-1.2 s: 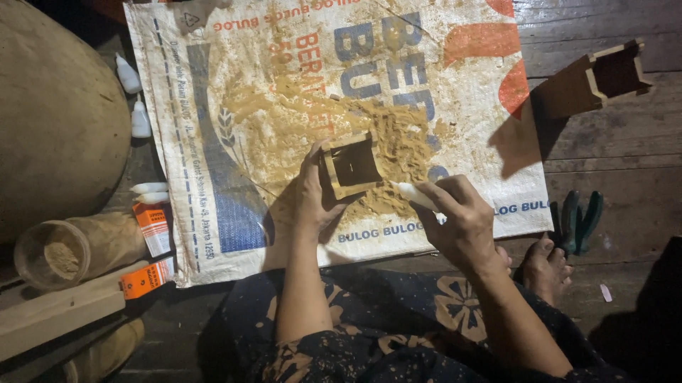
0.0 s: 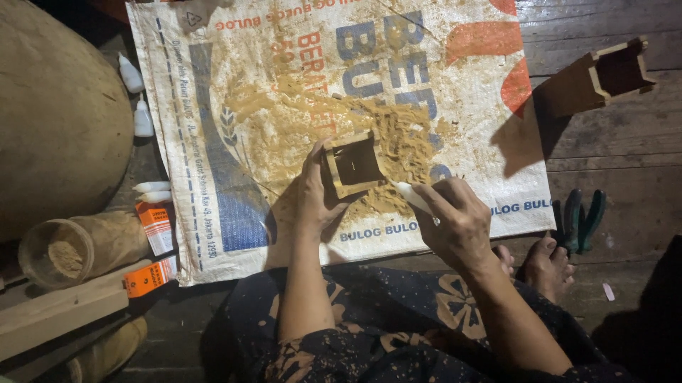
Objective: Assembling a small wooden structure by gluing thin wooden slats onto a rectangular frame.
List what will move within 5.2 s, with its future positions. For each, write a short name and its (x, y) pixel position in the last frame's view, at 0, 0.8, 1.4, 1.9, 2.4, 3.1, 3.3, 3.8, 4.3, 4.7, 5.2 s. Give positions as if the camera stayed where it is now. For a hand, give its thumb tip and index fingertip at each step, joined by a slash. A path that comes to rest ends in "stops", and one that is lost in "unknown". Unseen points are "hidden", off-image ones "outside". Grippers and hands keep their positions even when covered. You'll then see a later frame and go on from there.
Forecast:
hollow rectangular wooden frame: (354, 165) (360, 173) (360, 172) (360, 171) (367, 174) (363, 175) (364, 176) (363, 175) (361, 170) stops
small white glue bottle: (417, 198) (427, 161) (411, 159) (412, 159) (413, 161) (377, 164) (372, 165) (376, 164) (390, 172) (378, 166) (394, 203)
left hand: (367, 194)/(325, 135) (372, 202)/(334, 139) (371, 203)/(335, 140) (368, 203)/(333, 139) (356, 202)/(341, 145) (332, 178)/(339, 141) (331, 173)/(339, 142) (346, 181)/(340, 144) (368, 197)/(338, 139) (364, 198)/(335, 140) (370, 203)/(334, 138)
right hand: (416, 200)/(415, 191) (423, 163)/(428, 154) (405, 159)/(412, 150) (408, 160)/(414, 151) (411, 159)/(419, 153) (374, 170)/(384, 156) (371, 171)/(380, 157) (374, 170)/(385, 158) (388, 172)/(397, 164) (381, 166)/(387, 159) (393, 205)/(396, 193)

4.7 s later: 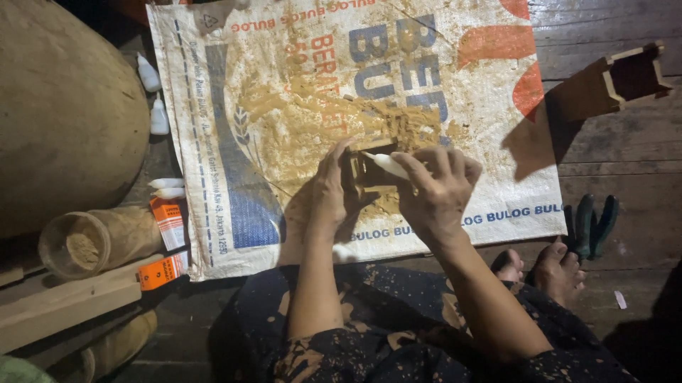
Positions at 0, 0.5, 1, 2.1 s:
hollow rectangular wooden frame: (373, 170) (373, 168) (373, 166) (343, 160)
small white glue bottle: (391, 166) (406, 202) (391, 202) (468, 174)
left hand: (375, 197)/(348, 139) (382, 202)/(347, 137) (376, 202)/(344, 141) (354, 174)/(322, 138)
right hand: (394, 165)/(401, 159) (406, 204)/(409, 192) (399, 204)/(402, 195) (468, 186)/(478, 169)

